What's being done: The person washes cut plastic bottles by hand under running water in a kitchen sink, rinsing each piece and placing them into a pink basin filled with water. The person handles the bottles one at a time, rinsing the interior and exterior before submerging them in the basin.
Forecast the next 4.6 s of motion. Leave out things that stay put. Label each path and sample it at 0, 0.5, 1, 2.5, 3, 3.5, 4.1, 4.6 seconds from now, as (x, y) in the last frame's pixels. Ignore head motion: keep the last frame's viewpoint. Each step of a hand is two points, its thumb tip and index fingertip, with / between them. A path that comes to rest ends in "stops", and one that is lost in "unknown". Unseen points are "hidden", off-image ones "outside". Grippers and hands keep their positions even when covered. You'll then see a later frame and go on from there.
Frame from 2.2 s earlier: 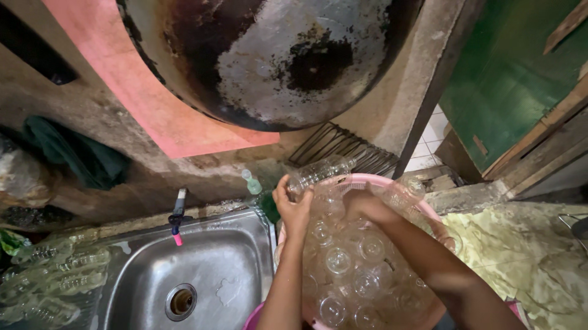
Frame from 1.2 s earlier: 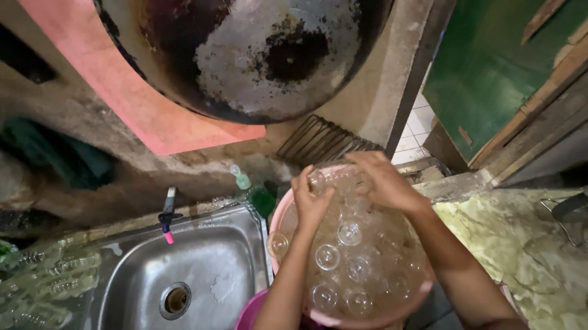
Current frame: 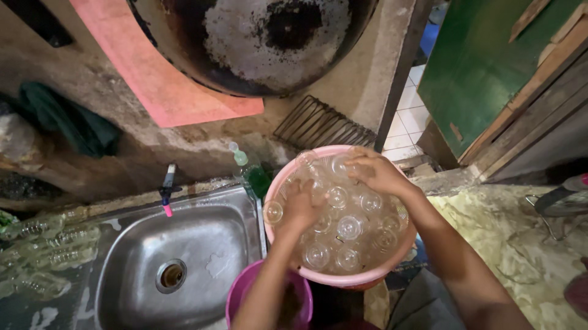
left hand: (327, 198)/(310, 177) (326, 216)/(314, 197) (307, 259)/(283, 233) (179, 315)/(162, 283) (189, 318)/(172, 286) (185, 318)/(164, 294) (188, 326)/(168, 296) outside/(135, 324)
right hand: (353, 178)/(347, 163) (355, 190)/(353, 169) (311, 271)/(314, 229) (177, 317)/(178, 287) (185, 324)/(182, 294) (194, 319)/(194, 293) outside/(183, 311) outside

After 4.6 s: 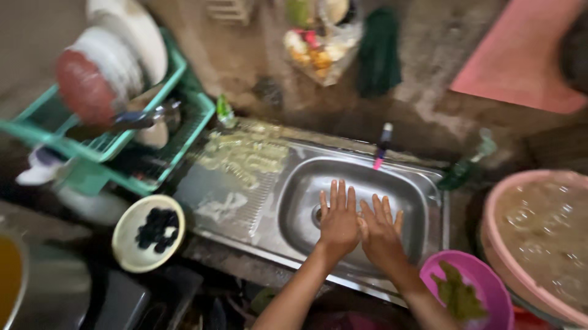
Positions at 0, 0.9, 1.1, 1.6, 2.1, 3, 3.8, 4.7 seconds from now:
clear cut plastic bottle with label remnant: hidden hidden hidden (255, 182) (276, 184) (393, 196) (391, 205) (380, 207)
black tap handle: (386, 147) (386, 147) (386, 147) (386, 147) (386, 147) (415, 157) (405, 168) (405, 168)
left hand: (360, 220)/(349, 188) (342, 212)/(333, 195) (301, 185)/(300, 187) (254, 172)/(234, 172) (287, 188)/(275, 186) (391, 199)/(385, 193) (395, 220)/(382, 204) (376, 198)/(388, 206)
right hand: (360, 223)/(362, 203) (346, 223)/(347, 204) (347, 223)/(349, 206) (351, 231)/(354, 217) (342, 227)/(338, 217) (415, 165)/(417, 159) (393, 194)/(396, 188) (383, 202)/(391, 195)

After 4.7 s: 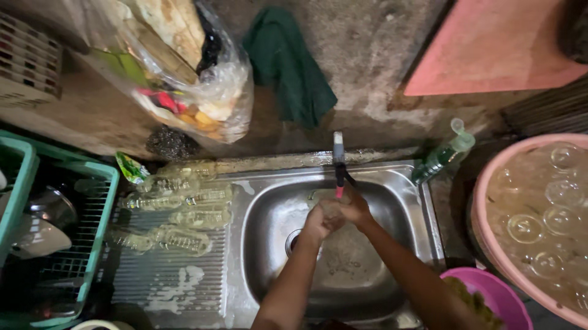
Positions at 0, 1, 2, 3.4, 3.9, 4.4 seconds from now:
clear cut plastic bottle with label remnant: (327, 207) (342, 214) (351, 247) (320, 240) (366, 263) (503, 276)
black tap handle: (345, 174) (350, 180) (371, 155) stops
left hand: (322, 196)/(335, 200) (349, 234)/(334, 208) (357, 262)/(350, 225) (308, 259)/(294, 227) (337, 235)/(360, 239) (517, 311)/(535, 272)
right hand: (329, 205)/(336, 190) (358, 190)/(358, 183) (348, 246)/(348, 226) (366, 223)/(355, 223) (384, 268)/(397, 250) (564, 276)/(547, 262)

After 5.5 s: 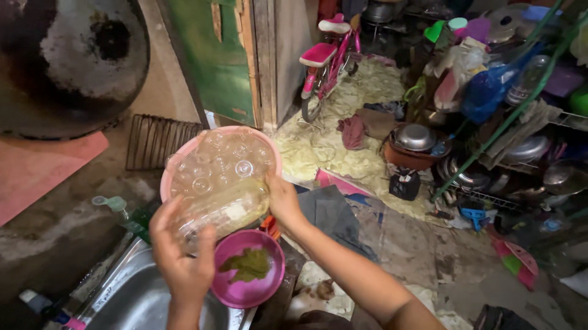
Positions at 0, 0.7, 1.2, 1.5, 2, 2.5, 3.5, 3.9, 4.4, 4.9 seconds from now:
clear cut plastic bottle with label remnant: (223, 210) outside outside outside outside outside (161, 329) (157, 327) (159, 328) outside
black tap handle: (57, 313) (57, 313) (57, 313) (57, 313) (57, 313) outside outside outside outside outside
left hand: (209, 226)/(177, 203) outside outside outside outside outside (181, 329)/outside (179, 327)/outside (181, 326)/outside outside
right hand: (268, 175)/(258, 185) (97, 313)/(89, 308) outside outside outside (90, 317)/(84, 313) (111, 311)/(102, 313) (106, 319)/(93, 315) (116, 307)/(100, 311) outside/(103, 329)

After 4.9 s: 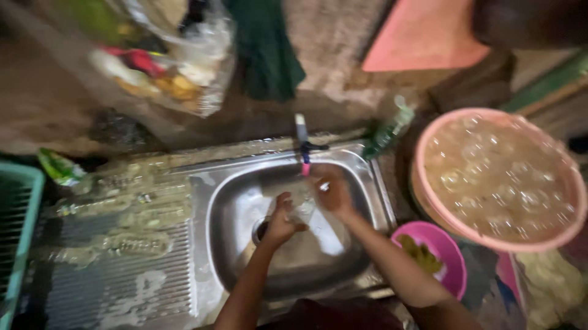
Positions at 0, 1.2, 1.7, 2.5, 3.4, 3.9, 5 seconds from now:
clear cut plastic bottle with label remnant: (300, 210) (269, 221) (273, 203) (306, 214) (301, 204) (295, 184) (303, 220)
left hand: (307, 229)/(292, 194) (247, 217)/(261, 210) (260, 212)/(247, 195) (286, 209)/(310, 206) (285, 189)/(300, 190) (296, 171)/(288, 186) (287, 208)/(309, 216)
right hand: (311, 178)/(315, 174) (279, 200)/(280, 188) (309, 175)/(304, 179) (324, 175)/(321, 172) (318, 161)/(319, 162) (330, 150)/(330, 145) (318, 178)/(320, 161)

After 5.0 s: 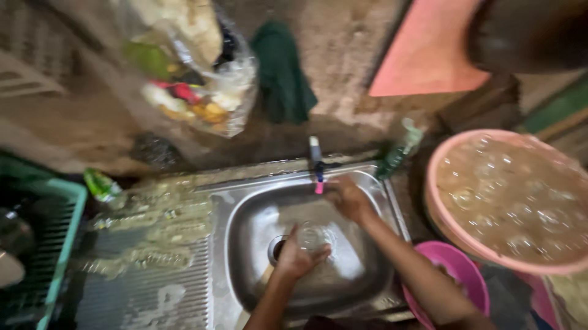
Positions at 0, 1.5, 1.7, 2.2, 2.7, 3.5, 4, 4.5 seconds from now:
clear cut plastic bottle with label remnant: (311, 238) (301, 226) (304, 227) (336, 225) (347, 228) (355, 237) (402, 240) (584, 191)
black tap handle: (324, 166) (348, 150) (351, 154) (356, 153) stops
left hand: (295, 226)/(317, 235) (289, 220)/(307, 224) (291, 223)/(307, 227) (294, 223)/(311, 227) (287, 229)/(303, 232) (306, 223)/(320, 225) (338, 225)/(348, 226) (435, 204)/(432, 197)
right hand: (326, 197)/(328, 181) (336, 172)/(352, 145) (333, 179)/(345, 148) (332, 237)/(341, 200) (342, 242)/(356, 207) (346, 249)/(369, 217) (393, 248)/(430, 221) (544, 193)/outside

